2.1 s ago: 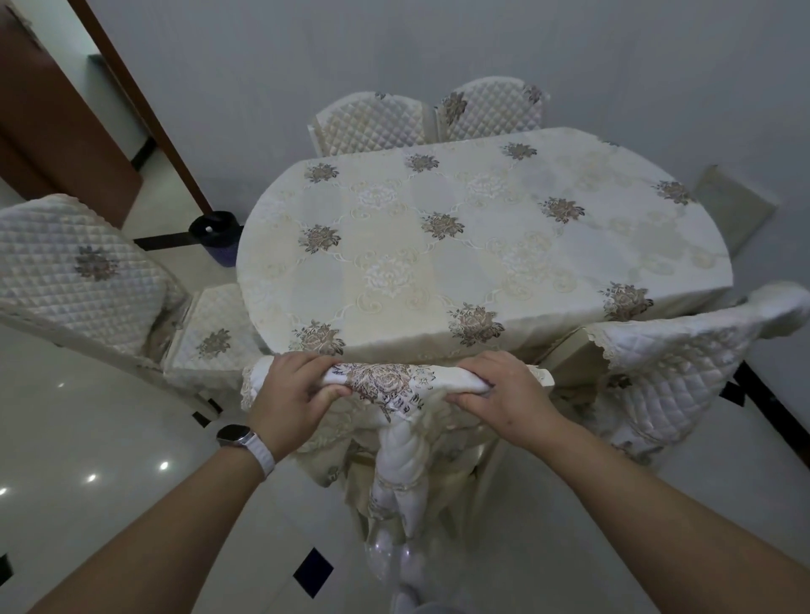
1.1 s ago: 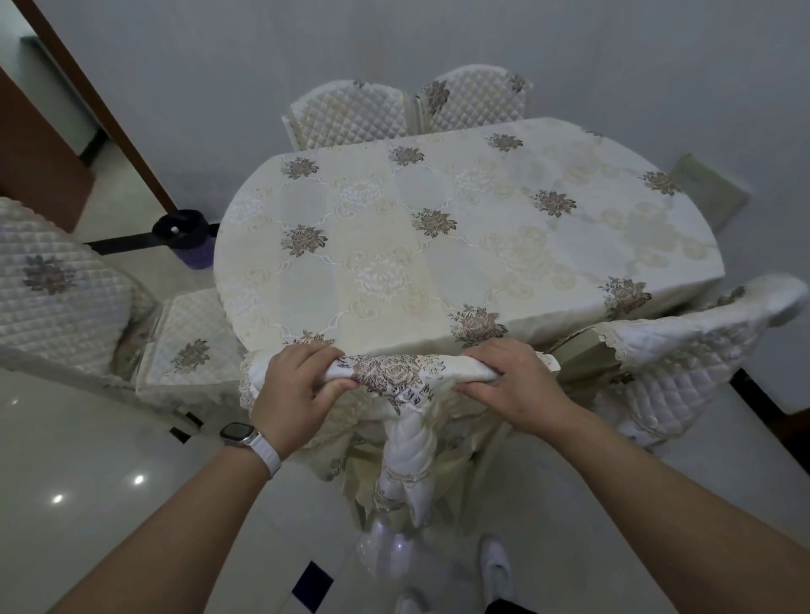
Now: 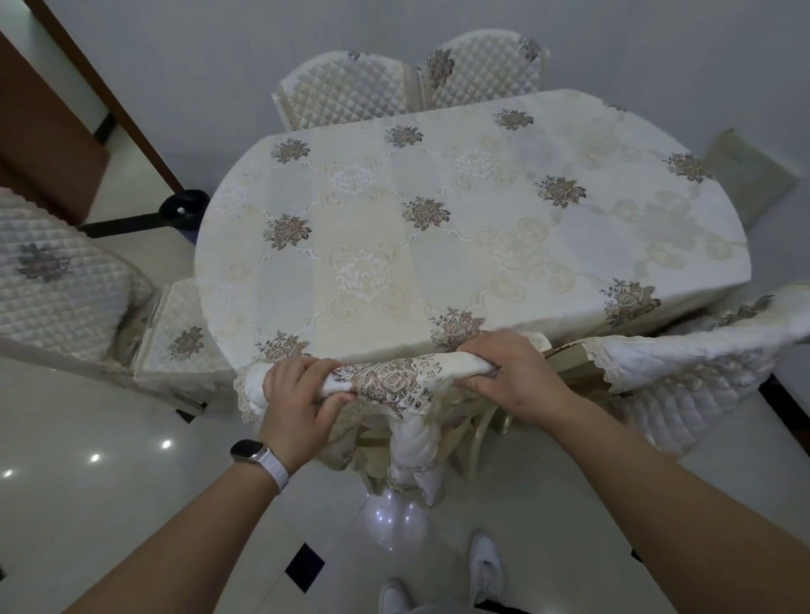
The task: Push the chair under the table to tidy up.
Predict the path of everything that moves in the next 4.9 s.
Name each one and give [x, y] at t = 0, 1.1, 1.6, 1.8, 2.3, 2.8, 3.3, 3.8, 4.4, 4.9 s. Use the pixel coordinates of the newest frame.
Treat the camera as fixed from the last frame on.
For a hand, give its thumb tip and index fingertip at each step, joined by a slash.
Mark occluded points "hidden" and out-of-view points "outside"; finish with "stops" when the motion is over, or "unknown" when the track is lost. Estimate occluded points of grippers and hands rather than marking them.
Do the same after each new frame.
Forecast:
chair with cream quilted floral cover: [405, 408] [411, 424] [428, 417] [421, 418] [417, 414] [420, 421] [393, 421] stops
chair with cream quilted floral cover: [690, 377] [690, 377] [690, 377] [690, 377] [690, 377] [690, 377] [690, 377] [690, 377] [702, 360] [705, 360]
left hand: [352, 387]/[337, 367] [365, 421]/[353, 399] [389, 419]/[377, 396] [384, 415]/[373, 393] [376, 415]/[367, 394] [397, 429]/[396, 394] [479, 436]/[477, 393] [551, 401]/[531, 368] [547, 386]/[528, 363] [543, 367]/[521, 349]
right hand: [453, 381]/[456, 355] [466, 411]/[461, 386] [485, 400]/[482, 375] [480, 402]/[476, 377] [472, 401]/[469, 376] [507, 416]/[509, 385] [607, 440]/[614, 398] [646, 382]/[635, 351] [620, 377]/[610, 344] [612, 366]/[614, 347]

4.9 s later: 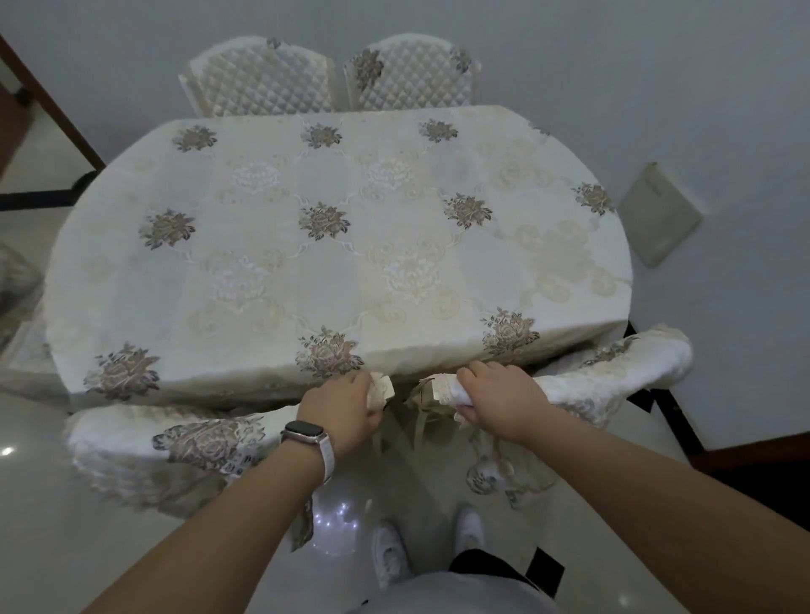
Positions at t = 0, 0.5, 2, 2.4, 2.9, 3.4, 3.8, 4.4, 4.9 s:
chair with cream quilted floral cover: [243, 453] [243, 456] [246, 468] [297, 434] stops
chair with cream quilted floral cover: [567, 399] [562, 391] [563, 392] [610, 399] stops
left hand: [384, 403]/[370, 381] [370, 393]/[365, 377] [389, 410]/[379, 388] [386, 422]/[377, 377] [327, 498]/[296, 461] outside outside outside outside
right hand: [457, 405]/[466, 384] [456, 395]/[464, 380] [460, 404]/[464, 388] [455, 395]/[458, 374] [408, 424]/[389, 387] outside/[127, 577] outside outside outside

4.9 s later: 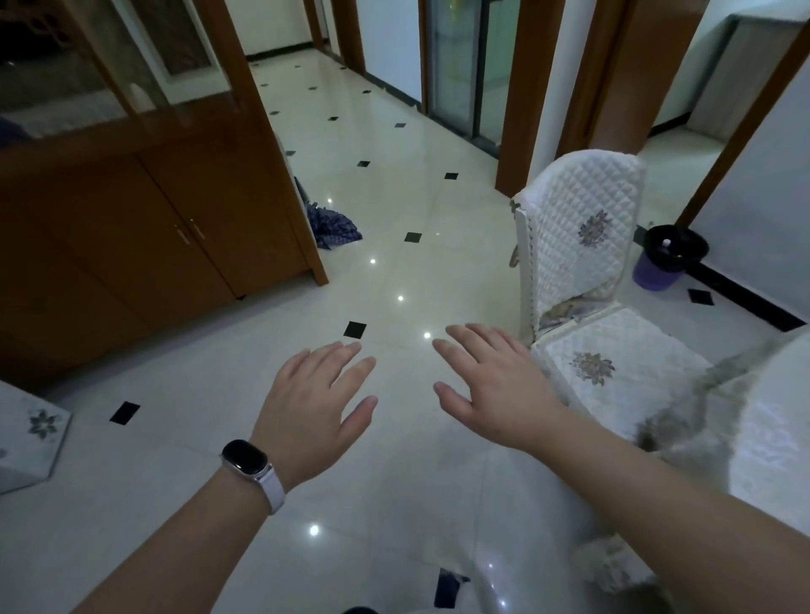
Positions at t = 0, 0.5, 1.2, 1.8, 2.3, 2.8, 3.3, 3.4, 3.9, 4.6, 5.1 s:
chair with cream quilted floral cover: [585, 279] [585, 279] [585, 279] [585, 279] [585, 279] [585, 279] [585, 279] [585, 279] [585, 279] [562, 280] [560, 284]
left hand: [368, 396]/[363, 365] [334, 255]/[339, 240] [386, 166]/[394, 159] [470, 106]/[479, 101] [514, 95]/[528, 93] [534, 88]/[551, 89] [577, 105]/[595, 107] [583, 113]/[600, 116] [590, 145]/[607, 156] [586, 140]/[600, 160] [590, 149]/[600, 158]
right hand: [442, 383]/[446, 346] [384, 252]/[397, 234] [417, 170]/[432, 162] [496, 112]/[510, 110] [532, 105]/[550, 107] [544, 100]/[563, 103] [574, 126]/[592, 134] [577, 132]/[595, 142] [559, 157]/[572, 173] [555, 156]/[560, 173] [547, 173]/[556, 176]

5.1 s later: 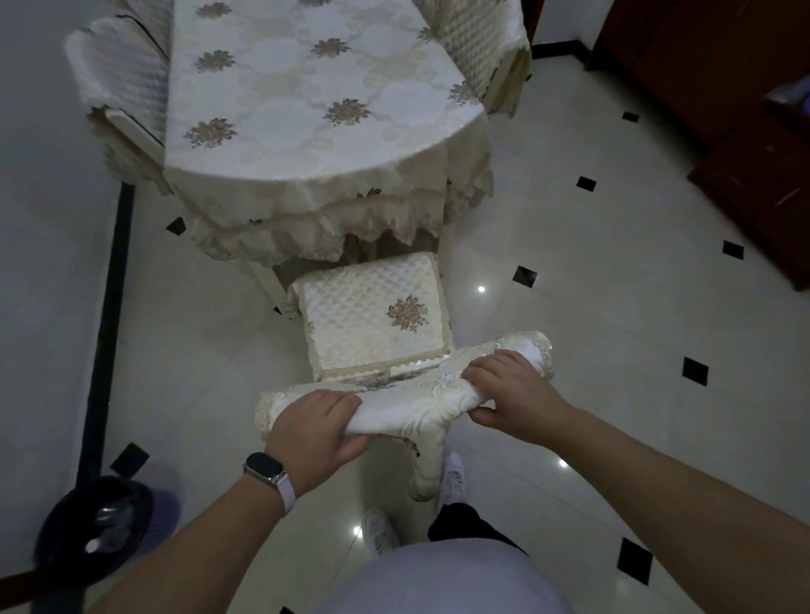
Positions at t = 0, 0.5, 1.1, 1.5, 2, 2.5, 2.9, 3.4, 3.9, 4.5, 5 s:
chair with cream quilted floral cover: [402, 395] [392, 364] [387, 313] [377, 295] [362, 286] [354, 283] [360, 277] [376, 270] [388, 273] stops
left hand: [365, 431]/[355, 409] [354, 368]/[340, 352] [358, 281]/[338, 269] [352, 252]/[332, 238] [314, 221]/[295, 220] [291, 228]/[276, 214] [300, 220]/[285, 208] [332, 212]/[317, 205] [355, 221]/[347, 212] [340, 226]/[332, 219] [346, 233]/[337, 225]
right hand: [471, 410]/[466, 380] [458, 347]/[455, 326] [449, 258]/[451, 241] [442, 230]/[442, 217] [406, 223]/[411, 212] [383, 220]/[390, 207] [391, 212]/[397, 200] [414, 195]/[416, 181] [439, 206]/[438, 186] [427, 206]/[430, 195] [430, 215]/[430, 199]

